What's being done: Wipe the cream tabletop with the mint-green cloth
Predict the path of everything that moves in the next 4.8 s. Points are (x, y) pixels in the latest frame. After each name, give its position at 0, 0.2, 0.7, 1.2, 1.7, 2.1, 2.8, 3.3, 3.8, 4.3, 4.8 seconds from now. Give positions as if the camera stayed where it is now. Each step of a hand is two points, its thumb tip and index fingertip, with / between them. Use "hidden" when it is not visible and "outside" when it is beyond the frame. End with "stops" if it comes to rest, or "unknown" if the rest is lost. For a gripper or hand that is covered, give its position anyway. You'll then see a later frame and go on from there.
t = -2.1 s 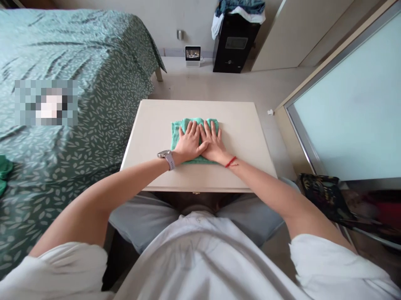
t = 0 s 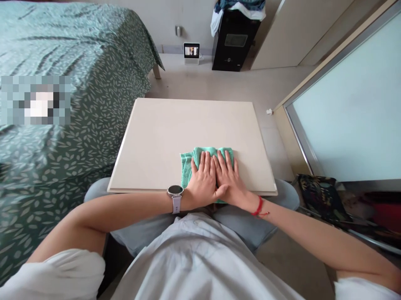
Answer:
mint-green cloth: (207, 175) (209, 158) (213, 113) (214, 122) (222, 171) (227, 133) (227, 117) (235, 170) (240, 134) (237, 114) (245, 151)
left hand: (225, 185)/(214, 157) (226, 162)/(214, 139) (225, 109)/(217, 98) (225, 121)/(218, 107) (242, 176)/(228, 151) (242, 132)/(230, 116) (238, 113)/(229, 103) (250, 175)/(239, 151) (255, 132)/(244, 117) (252, 110)/(246, 99) (263, 153)/(255, 134)
right hand: (214, 175)/(210, 156) (215, 157)/(211, 140) (216, 112)/(215, 99) (217, 123)/(216, 108) (230, 170)/(224, 151) (231, 133)/(227, 117) (229, 116)/(227, 104) (240, 169)/(236, 149) (242, 133)/(240, 118) (243, 113)/(244, 101) (251, 151)/(251, 134)

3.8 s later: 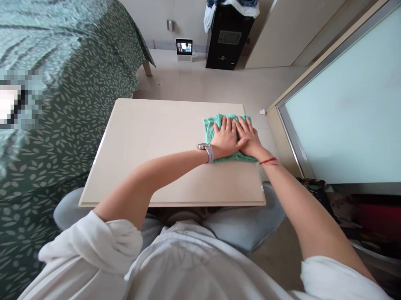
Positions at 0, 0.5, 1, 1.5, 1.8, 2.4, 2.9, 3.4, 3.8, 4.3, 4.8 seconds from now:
mint-green cloth: (229, 138) (227, 116) (235, 156) (226, 180) (216, 140) (210, 116) (200, 164) (192, 159) (190, 119) (187, 127) (177, 180)
left hand: (244, 137)/(233, 120) (241, 113)/(235, 101) (252, 159)/(244, 139) (237, 190)/(232, 163) (225, 141)/(220, 123) (218, 115)/(214, 102) (208, 171)/(205, 148) (202, 164)/(197, 141) (196, 117)/(194, 104) (194, 129)/(192, 112) (190, 181)/(185, 159)
right hand: (232, 137)/(230, 121) (233, 115)/(234, 103) (241, 156)/(240, 138) (225, 181)/(228, 158) (215, 139)/(218, 121) (211, 116)/(212, 101) (203, 166)/(204, 146) (195, 160)/(195, 140) (190, 117)/(192, 103) (189, 128)/(191, 111) (178, 178)/(181, 157)

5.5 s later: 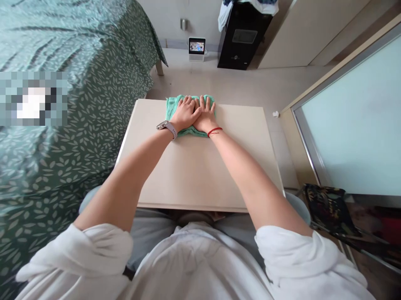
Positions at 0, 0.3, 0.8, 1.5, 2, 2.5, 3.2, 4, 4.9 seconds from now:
mint-green cloth: (190, 116) (188, 118) (181, 177) (177, 119) (177, 119) (167, 181) (164, 117) (155, 160) (153, 112)
left hand: (200, 107)/(198, 105) (202, 117)/(195, 105) (198, 199)/(188, 155) (190, 123)/(185, 104) (190, 122)/(184, 105) (180, 202)/(174, 161) (174, 120)/(172, 101) (167, 172)/(162, 142) (157, 109)/(158, 95)
right hand: (193, 112)/(194, 99) (189, 117)/(191, 102) (181, 176)/(185, 152) (179, 119)/(181, 103) (178, 119)/(180, 103) (166, 182)/(170, 158) (165, 116)/(168, 100) (153, 161)/(159, 139) (151, 109)/(153, 95)

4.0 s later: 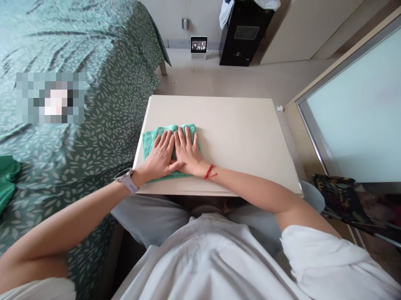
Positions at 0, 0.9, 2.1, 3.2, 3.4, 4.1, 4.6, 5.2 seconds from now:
mint-green cloth: (170, 152) (164, 107) (165, 152) (182, 132) (185, 154) (201, 118) (202, 109) (214, 169)
left hand: (184, 162)/(175, 135) (170, 104)/(168, 91) (185, 158)/(170, 135) (201, 138)/(188, 117) (208, 162)/(192, 136) (219, 120)/(207, 102) (217, 108)/(207, 95) (237, 186)/(219, 152)
right hand: (168, 153)/(172, 132) (162, 104)/(163, 92) (167, 153)/(166, 134) (186, 133)/(185, 116) (187, 156)/(188, 135) (202, 118)/(202, 102) (204, 110)/(204, 96) (214, 171)/(214, 149)

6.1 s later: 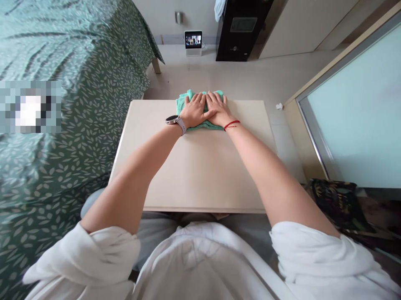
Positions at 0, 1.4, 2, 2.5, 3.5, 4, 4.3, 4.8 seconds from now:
mint-green cloth: (200, 111) (220, 117) (222, 132) (228, 177) (234, 116) (246, 179) (249, 181) (245, 116)
left hand: (217, 108)/(207, 95) (236, 119)/(225, 100) (240, 138)/(227, 117) (253, 194)/(235, 157) (251, 118)/(239, 101) (269, 196)/(252, 159) (276, 200)/(258, 161) (264, 115)/(255, 99)
right hand: (203, 108)/(203, 95) (223, 116)/(221, 100) (224, 134)/(224, 116) (232, 176)/(230, 153) (236, 117)/(235, 101) (244, 179)/(245, 156) (249, 179)/(248, 156) (247, 115)/(247, 99)

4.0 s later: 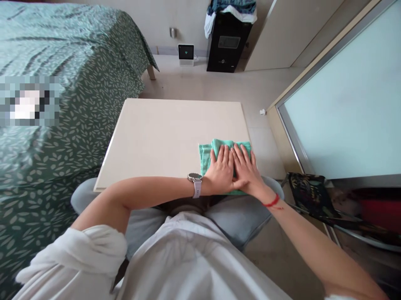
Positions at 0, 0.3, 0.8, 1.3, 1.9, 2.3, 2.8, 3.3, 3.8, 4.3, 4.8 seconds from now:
mint-green cloth: (226, 167) (229, 170) (227, 116) (230, 129) (220, 172) (211, 128) (207, 112) (199, 149) (189, 154) (184, 115) (181, 128)
left hand: (245, 180)/(231, 150) (250, 183)/(236, 151) (241, 113)/(234, 101) (246, 132)/(240, 114) (231, 194)/(230, 160) (222, 133)/(218, 115) (218, 112)/(211, 99) (213, 158)/(204, 136) (203, 164)/(195, 139) (194, 116)/(189, 102) (193, 132)/(185, 115)
right hand: (225, 168)/(227, 149) (229, 169)/(229, 149) (229, 116)/(230, 102) (230, 130)/(237, 114) (217, 175)/(224, 153) (210, 128)/(214, 112) (209, 111)/(211, 98) (198, 151)/(202, 133) (191, 155)/(192, 137) (184, 115)/(186, 101) (182, 130)/(184, 114)

